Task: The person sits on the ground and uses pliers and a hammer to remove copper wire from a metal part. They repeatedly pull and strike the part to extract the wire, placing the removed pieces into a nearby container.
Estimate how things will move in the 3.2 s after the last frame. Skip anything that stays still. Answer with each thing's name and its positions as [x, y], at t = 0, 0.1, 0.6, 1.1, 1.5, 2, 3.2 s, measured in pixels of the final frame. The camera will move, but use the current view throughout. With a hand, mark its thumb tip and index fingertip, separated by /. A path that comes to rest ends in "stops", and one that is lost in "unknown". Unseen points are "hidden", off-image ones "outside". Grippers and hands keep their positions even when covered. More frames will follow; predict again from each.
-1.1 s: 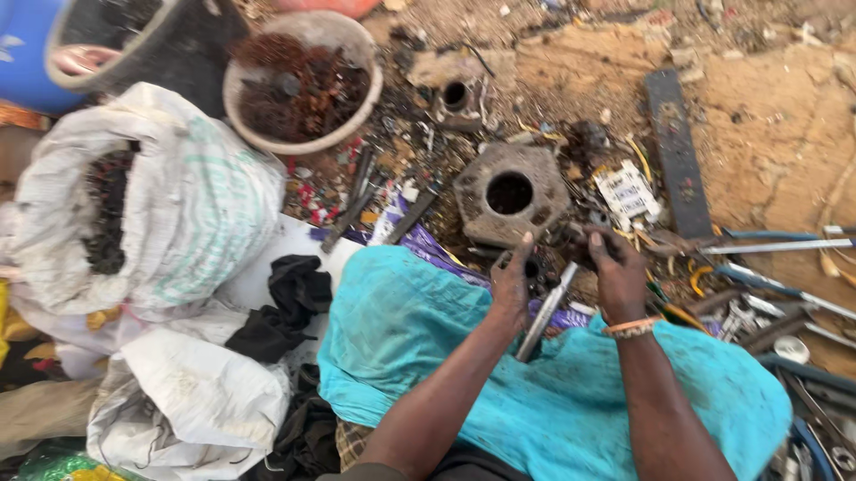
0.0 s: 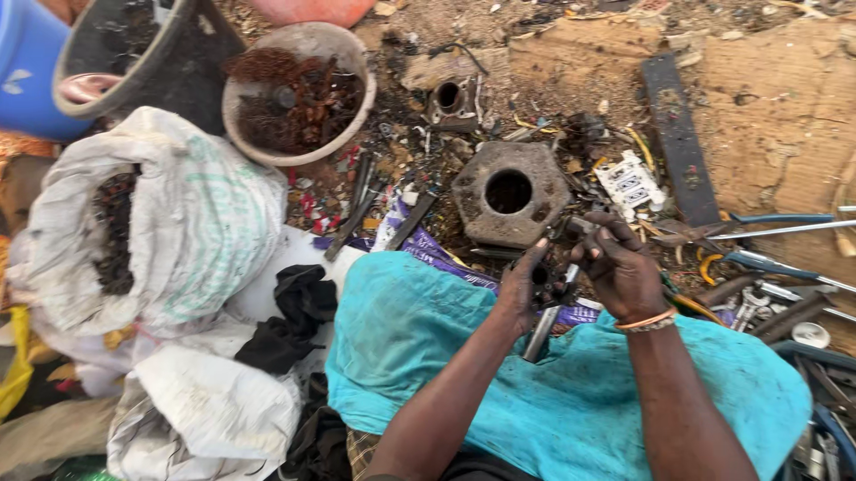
small dark metal part with copper wire: [546, 281] [547, 280] [512, 246] [519, 252] [545, 263] [551, 284] [549, 263]
left hand: [547, 241]/[556, 251] [554, 245]/[550, 253] [544, 236]/[515, 228] [534, 229]/[524, 233] [558, 238]/[551, 236] [562, 259]/[558, 263] [575, 252]/[567, 257]
right hand: [603, 229]/[590, 214] [601, 226]/[588, 214] [584, 257]/[566, 224] [595, 245]/[574, 250] [643, 220]/[619, 242] [642, 214]/[634, 251] [618, 239]/[608, 270]

